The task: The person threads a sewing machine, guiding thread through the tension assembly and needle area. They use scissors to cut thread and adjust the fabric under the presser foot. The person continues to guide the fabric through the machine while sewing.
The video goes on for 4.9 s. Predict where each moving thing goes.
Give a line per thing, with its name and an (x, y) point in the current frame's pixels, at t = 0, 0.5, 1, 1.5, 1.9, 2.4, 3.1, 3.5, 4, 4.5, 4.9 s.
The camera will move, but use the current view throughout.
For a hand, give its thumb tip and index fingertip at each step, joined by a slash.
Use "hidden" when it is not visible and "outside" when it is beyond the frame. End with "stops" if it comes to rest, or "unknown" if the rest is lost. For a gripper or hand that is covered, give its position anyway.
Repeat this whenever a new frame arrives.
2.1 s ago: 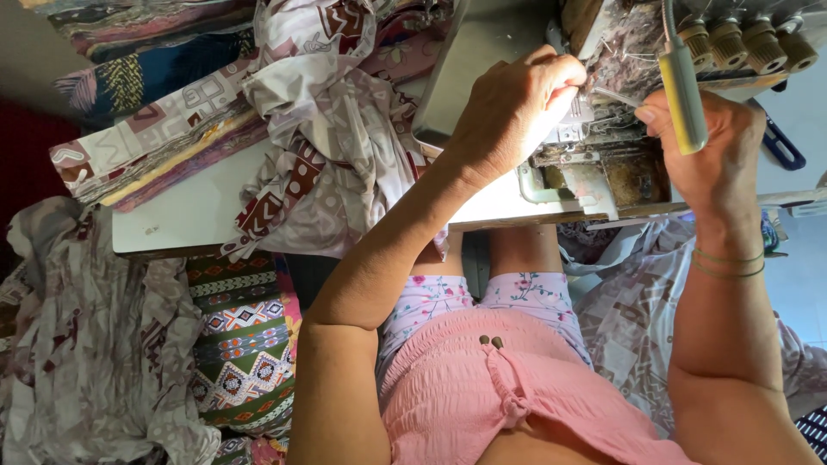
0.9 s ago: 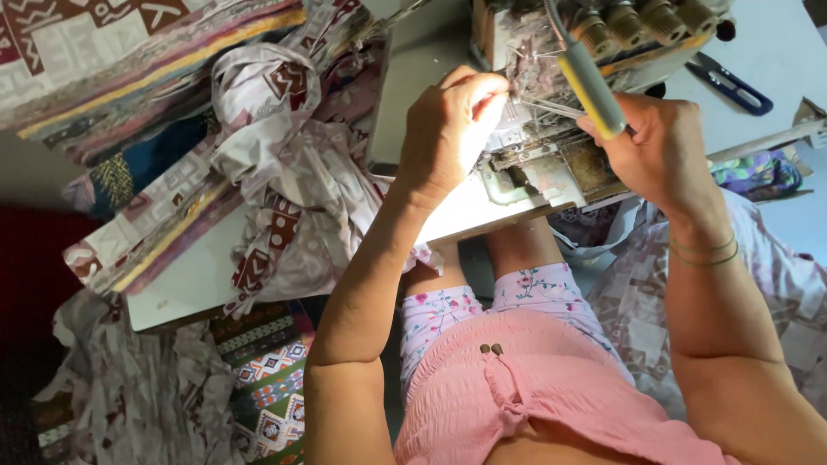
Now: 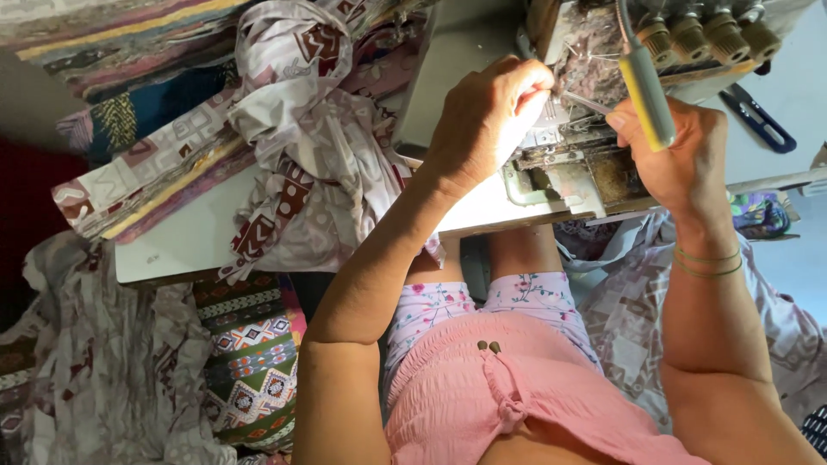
metal tweezers: (591, 105) (595, 100) (598, 99) (610, 100) (611, 126) (583, 127) (578, 105) stops
white sewing thread: (560, 88) (561, 89) (561, 89) (557, 85) (541, 82) (541, 85) (544, 75) (546, 80) (556, 83) stops
left hand: (539, 96)/(542, 94) (537, 97)/(540, 98) (539, 95)/(544, 96) (533, 93)/(539, 96) (522, 91)/(513, 107) (523, 90)/(506, 100) (515, 80)/(519, 82) (507, 89)/(531, 78) (521, 95)/(530, 94) (528, 94)/(515, 102) (539, 90)/(535, 97)
right hand: (615, 115)/(621, 133) (621, 105)/(624, 125) (626, 105)/(627, 118) (664, 125)/(639, 118) (632, 146)/(636, 175) (595, 157)/(592, 175) (593, 119)/(589, 139) (584, 110)/(580, 121) (587, 108)/(583, 120) (585, 112)/(582, 119) (587, 115)/(582, 126)

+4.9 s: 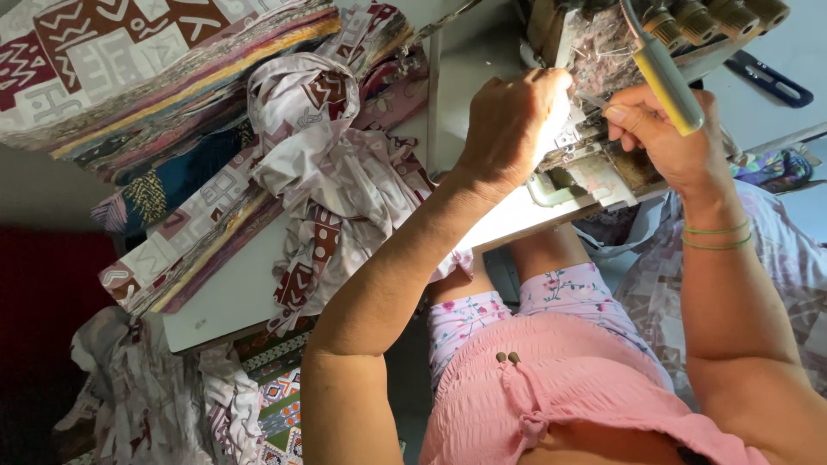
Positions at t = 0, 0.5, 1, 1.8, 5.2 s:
white sewing thread: (575, 87) (569, 86) (570, 89) (565, 91) (564, 106)
left hand: (560, 96)/(558, 103) (542, 103)/(543, 106) (542, 110)/(541, 109) (530, 110)/(547, 107) (534, 127)/(531, 139)
right hand: (611, 109)/(608, 121) (617, 107)/(615, 122) (624, 108)/(627, 95) outside/(822, 42) (741, 8)/outside

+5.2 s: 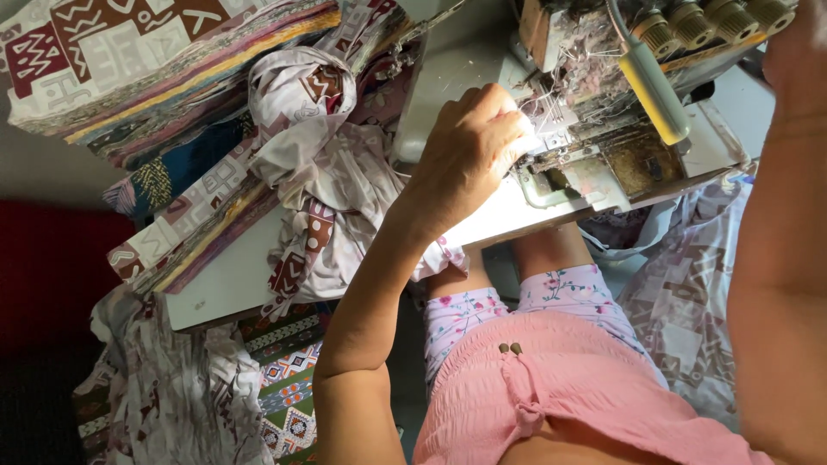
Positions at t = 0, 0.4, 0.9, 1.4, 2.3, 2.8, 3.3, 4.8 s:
metal tweezers: hidden hidden (550, 293) (623, 355) (639, 209) (692, 208) hidden (643, 194)
white sewing thread: (539, 119) (516, 161) (545, 187) (558, 231) (580, 184) (617, 191) (620, 162) (574, 153)
left hand: (510, 138)/(503, 151) (499, 184)/(493, 187) (515, 259)/(515, 258) (535, 189)/(543, 192) (575, 176)/(574, 181) (625, 185)/(624, 197) (625, 176)/(616, 174) (566, 156)/(550, 162)
right hand: (760, 9)/outside (720, 103)/(731, 102) (528, 237)/(515, 225) (564, 294)/(548, 286) (557, 205)/(571, 150) (589, 197)/(601, 169) (607, 183)/(617, 175) (574, 175)/(581, 162)

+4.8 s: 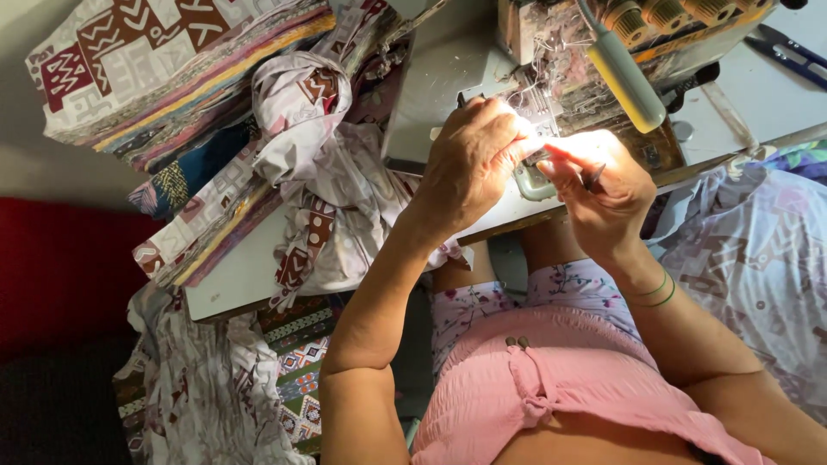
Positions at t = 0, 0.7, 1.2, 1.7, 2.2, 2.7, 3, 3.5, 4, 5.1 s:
metal tweezers: (593, 176) (605, 158) (601, 159) (605, 156) (607, 173) (579, 178) (579, 188) stops
blue thread snips: (788, 57) (788, 57) (788, 57) (788, 57) (788, 57) (788, 57) (788, 57) (826, 43) (666, 210) (745, 61)
white sewing thread: (544, 139) (540, 133) (544, 136) (544, 138) (543, 125) (573, 135) (567, 150) (599, 188) (612, 172) (552, 150)
left hand: (533, 142)/(519, 148) (528, 137)/(517, 117) (540, 149)/(526, 146) (538, 153)/(525, 143) (513, 128)/(524, 121) (558, 144)/(576, 142) (554, 154)/(564, 151) (588, 169)/(594, 170) (595, 162)/(605, 158) (543, 171)/(541, 160)
right hand: (547, 161)/(554, 148) (548, 151)/(554, 182) (543, 149)/(552, 151) (544, 144)/(549, 155) (548, 163)/(558, 163) (604, 223)/(598, 217) outside (817, 54)/outside (634, 218)/(654, 206) (822, 81)/(806, 83)

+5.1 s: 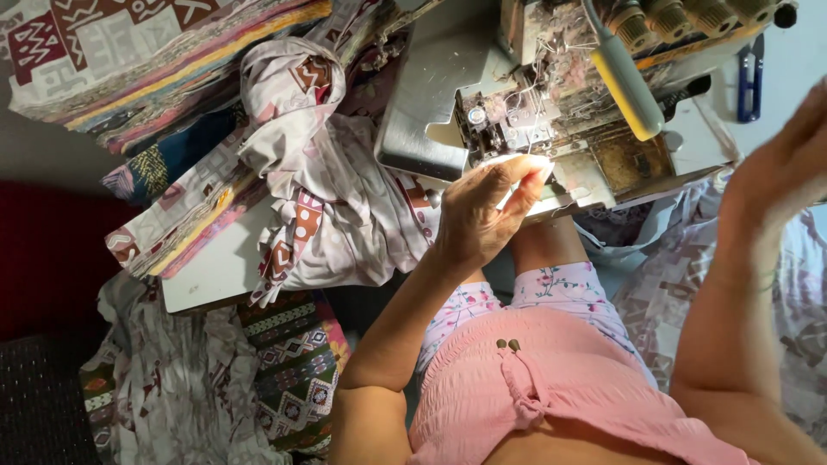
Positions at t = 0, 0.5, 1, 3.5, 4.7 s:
metal tweezers: (558, 189) (595, 206) (607, 202) (598, 221) (563, 130)
white sewing thread: (552, 155) (559, 156) (549, 159) (560, 141) (537, 97)
left hand: (540, 176)/(541, 165) (552, 166)/(546, 160) (512, 168)/(522, 154) (547, 144)/(540, 154) (510, 100)/(513, 77)
right hand: (814, 101)/(798, 102) (546, 177)/(566, 167) (551, 169)/(565, 172) (606, 237)/(609, 199) (580, 155)/(603, 188)

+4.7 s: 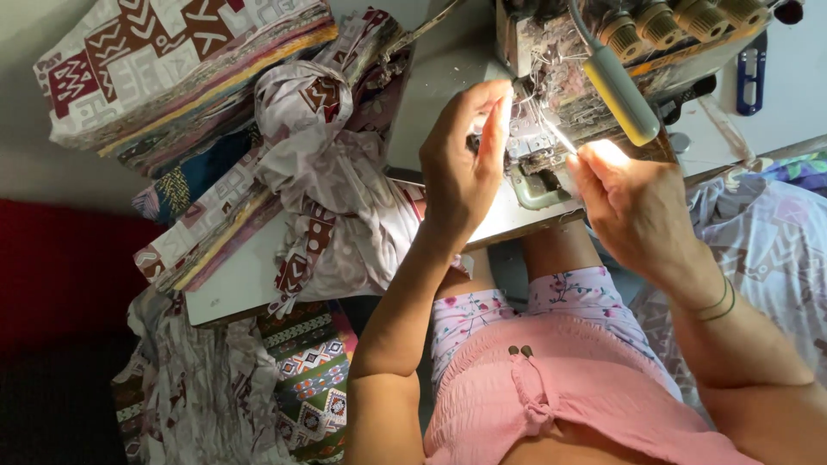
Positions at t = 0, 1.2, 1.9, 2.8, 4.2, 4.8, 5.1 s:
metal tweezers: (560, 136) (552, 121) (567, 143) (567, 203) (557, 165) (548, 120) (547, 116)
white sewing thread: (530, 106) (538, 100) (543, 109) (551, 164) (544, 146) (536, 100) (536, 100)
left hand: (502, 110)/(504, 88) (517, 109)/(525, 93) (516, 103)/(516, 99) (523, 162)/(515, 185) (530, 138)/(535, 156) (518, 110)/(525, 92) (513, 106)/(524, 92)
right hand: (577, 159)/(601, 191) (565, 133)/(590, 168) (578, 176)/(600, 212) (595, 238)/(579, 204) (572, 190)/(590, 214) (571, 140)/(582, 176) (570, 137)/(575, 166)

